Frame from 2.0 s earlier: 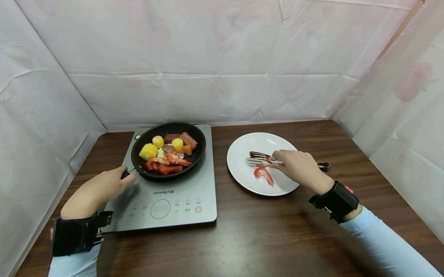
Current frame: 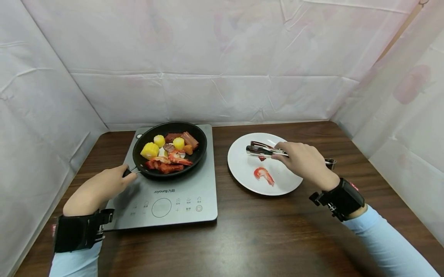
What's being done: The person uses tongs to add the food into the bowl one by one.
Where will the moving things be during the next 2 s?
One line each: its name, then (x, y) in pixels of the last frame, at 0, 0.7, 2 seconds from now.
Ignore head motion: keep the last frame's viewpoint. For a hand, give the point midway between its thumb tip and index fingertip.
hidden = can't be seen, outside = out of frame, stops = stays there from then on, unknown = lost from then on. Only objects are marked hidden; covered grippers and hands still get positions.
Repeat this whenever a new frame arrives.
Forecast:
metal tongs: (279, 153) (266, 147) (211, 143)
dark red meat piece: (261, 154) (247, 148) (189, 146)
right hand: (274, 155) (260, 148) (206, 145)

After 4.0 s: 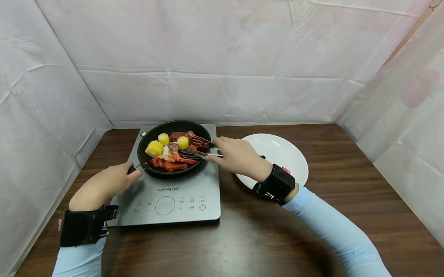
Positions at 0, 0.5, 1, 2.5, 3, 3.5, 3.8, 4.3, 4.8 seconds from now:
metal tongs: (215, 152) (219, 152) (222, 151) (291, 176) (293, 179) (293, 179) (294, 178) (293, 176) (289, 170)
pink and white shrimp: hidden hidden hidden (268, 175) (268, 175) (269, 175) (269, 175) (269, 173) (265, 165)
right hand: (209, 153) (213, 153) (216, 151) (283, 176) (289, 182) (290, 183) (290, 182) (289, 180) (285, 174)

